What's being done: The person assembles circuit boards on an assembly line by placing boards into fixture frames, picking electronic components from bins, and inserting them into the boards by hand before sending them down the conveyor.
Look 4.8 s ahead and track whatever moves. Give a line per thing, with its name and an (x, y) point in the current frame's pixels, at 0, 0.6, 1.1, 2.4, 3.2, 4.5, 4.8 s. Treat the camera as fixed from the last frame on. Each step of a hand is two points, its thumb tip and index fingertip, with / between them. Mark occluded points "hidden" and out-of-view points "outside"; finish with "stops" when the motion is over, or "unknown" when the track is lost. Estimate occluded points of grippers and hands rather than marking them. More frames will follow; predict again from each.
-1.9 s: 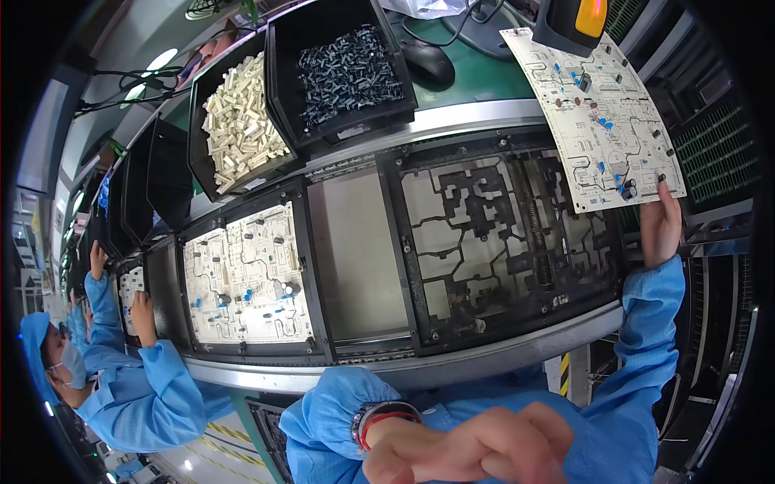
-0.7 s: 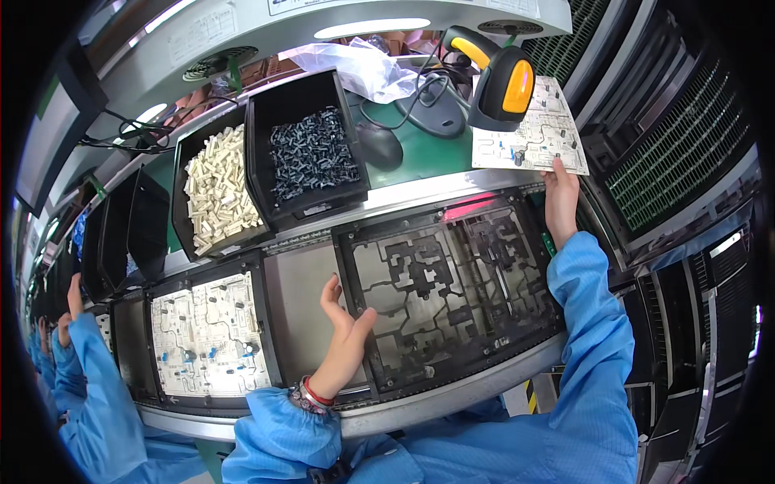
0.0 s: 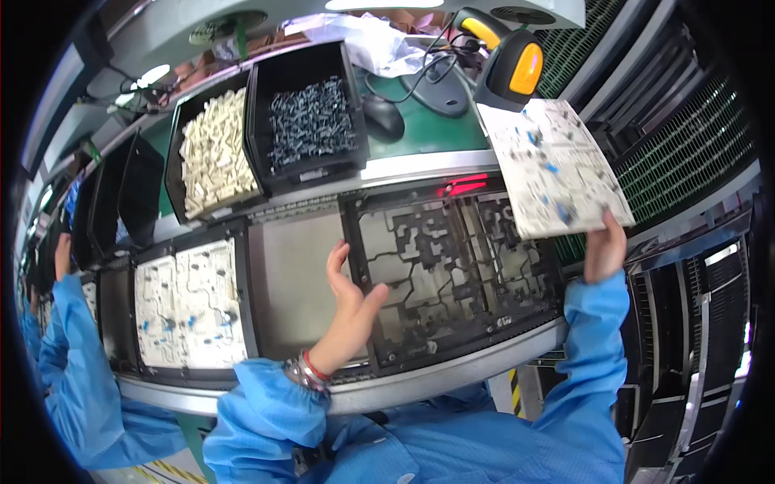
white circuit board: (555, 167) (480, 284) (459, 255) (438, 267) (434, 258) stops
left hand: (381, 284)/(342, 246) (388, 294)/(388, 250) (380, 305)/(373, 256) (317, 264)/(328, 245) (375, 364)/(391, 323) (345, 232)/(364, 199) (338, 226)/(345, 208)
right hand: (610, 211)/(601, 196) (595, 228)/(557, 224) (564, 264)/(561, 225) (522, 263)/(533, 233) (478, 320)/(466, 314) (523, 240)/(514, 231) (431, 197)/(418, 175)

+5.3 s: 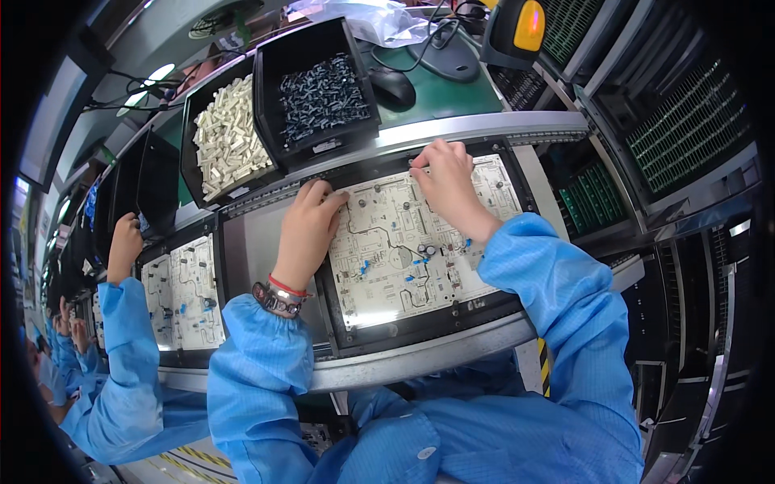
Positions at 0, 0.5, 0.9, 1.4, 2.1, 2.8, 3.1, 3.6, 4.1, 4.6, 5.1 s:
white circuit board: (424, 242) (424, 242) (415, 247) (412, 244) (449, 233) stops
black fixture frame: (424, 246) (424, 246) (411, 253) (407, 249) (447, 238) stops
small white connector: hidden hidden hidden hidden hidden (346, 212) (365, 228) (368, 225) (387, 224) hidden hidden
small black component: hidden hidden hidden hidden hidden (428, 265) (425, 270) (419, 277) (414, 284) stops
left hand: (334, 215)/(345, 199) (336, 217)/(343, 200) (305, 205)/(300, 204) (336, 217)/(318, 188) (225, 168)/(228, 170) (345, 226)/(348, 203) (369, 236)/(368, 223) (374, 235)/(373, 221) (389, 240)/(388, 217) (445, 234)/(452, 206) (446, 237)/(444, 227)
right hand: (414, 172)/(417, 169) (499, 153)/(501, 146) (495, 152)/(505, 138) (326, 118)/(314, 101) (322, 109)/(320, 104) (432, 272)/(418, 261) (439, 277)/(427, 271) (436, 285)/(429, 277) (449, 264)/(438, 250) (501, 204)/(491, 191) (502, 193)/(490, 181)

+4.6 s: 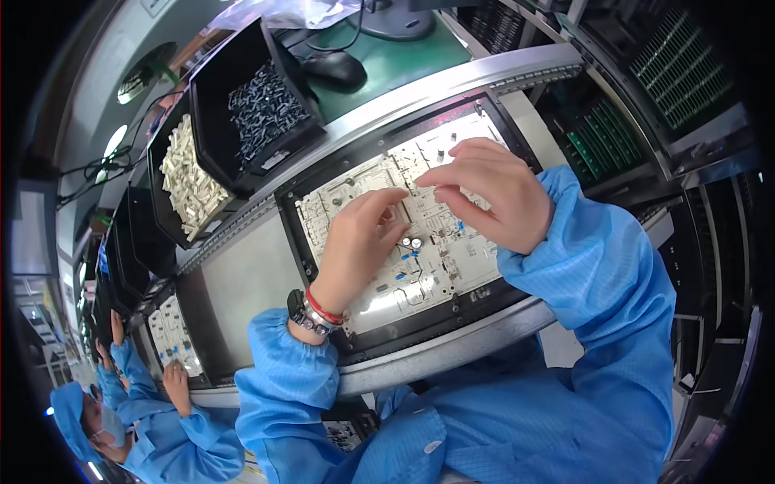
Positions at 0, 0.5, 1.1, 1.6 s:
left hand: (404, 228)/(404, 197) (404, 232)/(400, 222) (215, 206)/(213, 189) (211, 184)/(210, 184)
right hand: (447, 193)/(429, 183) (443, 183)/(422, 174) (284, 128)/(272, 125) (265, 110)/(264, 104)

